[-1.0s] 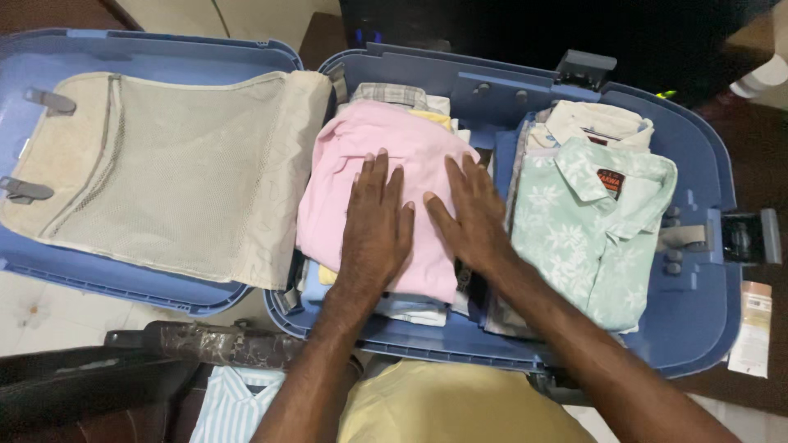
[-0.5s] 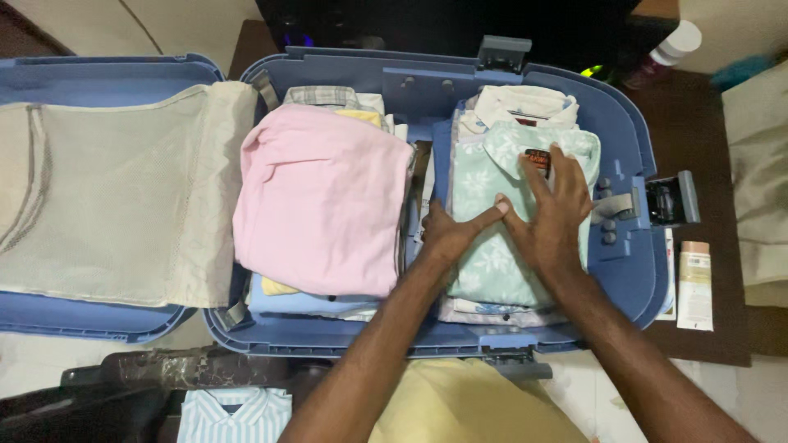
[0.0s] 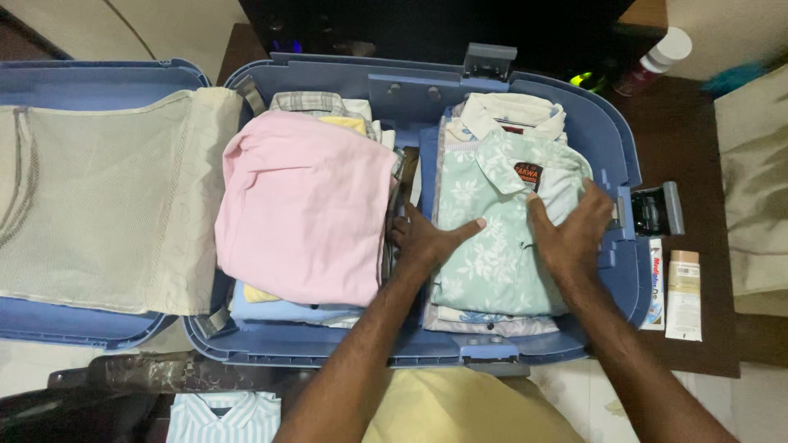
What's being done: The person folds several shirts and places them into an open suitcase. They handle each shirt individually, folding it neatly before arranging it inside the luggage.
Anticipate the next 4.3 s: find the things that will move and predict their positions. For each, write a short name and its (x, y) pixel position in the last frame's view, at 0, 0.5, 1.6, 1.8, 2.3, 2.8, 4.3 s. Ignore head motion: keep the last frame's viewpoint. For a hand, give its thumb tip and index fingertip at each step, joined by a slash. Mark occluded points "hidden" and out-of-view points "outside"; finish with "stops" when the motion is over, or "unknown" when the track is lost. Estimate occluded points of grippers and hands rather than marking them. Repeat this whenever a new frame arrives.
stack of folded shirts with mint floral shirt on top: (505, 224) (504, 222) (522, 221) (521, 222) (519, 222) (512, 226) (516, 220)
left hand: (483, 229)/(399, 201) (478, 220)/(406, 204) (483, 207)/(429, 175) (524, 236)/(489, 174) (530, 269)/(493, 203) (400, 217)/(400, 170) (310, 237)/(341, 208)
right hand: (527, 205)/(588, 182) (520, 211)/(531, 222) (531, 192)/(603, 159) (496, 181)/(533, 129) (465, 177)/(483, 133) (420, 188)/(415, 159) (517, 191)/(489, 176)

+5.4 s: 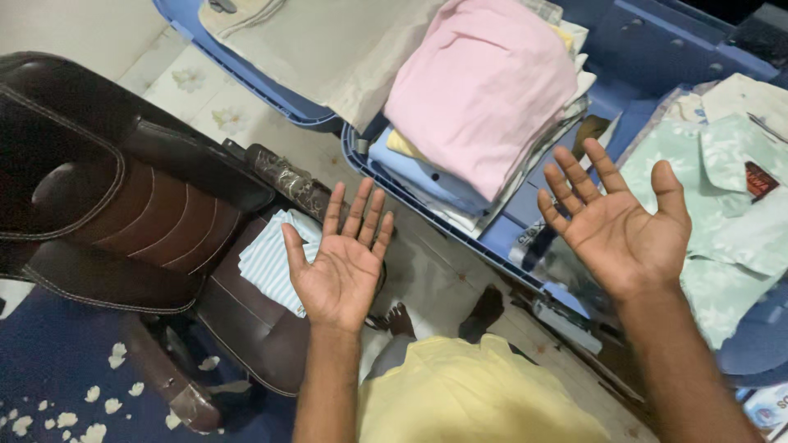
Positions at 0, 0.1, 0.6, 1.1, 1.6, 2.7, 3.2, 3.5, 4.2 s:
left hand: (281, 222)/(342, 183) (260, 237)/(320, 195) (190, 294)/(246, 249) (150, 356)/(204, 302) outside/(216, 384) (187, 413)/(219, 372) (215, 354)/(242, 337) (255, 338)/(275, 336) (283, 324)/(287, 329)
right hand: (663, 161)/(586, 146) (638, 161)/(566, 146) (508, 188)/(449, 178) (446, 251)/(393, 241) (426, 316)/(372, 311) (314, 304)/(283, 312) (253, 294)/(246, 300) (242, 297)/(239, 304) (256, 304)/(257, 314)

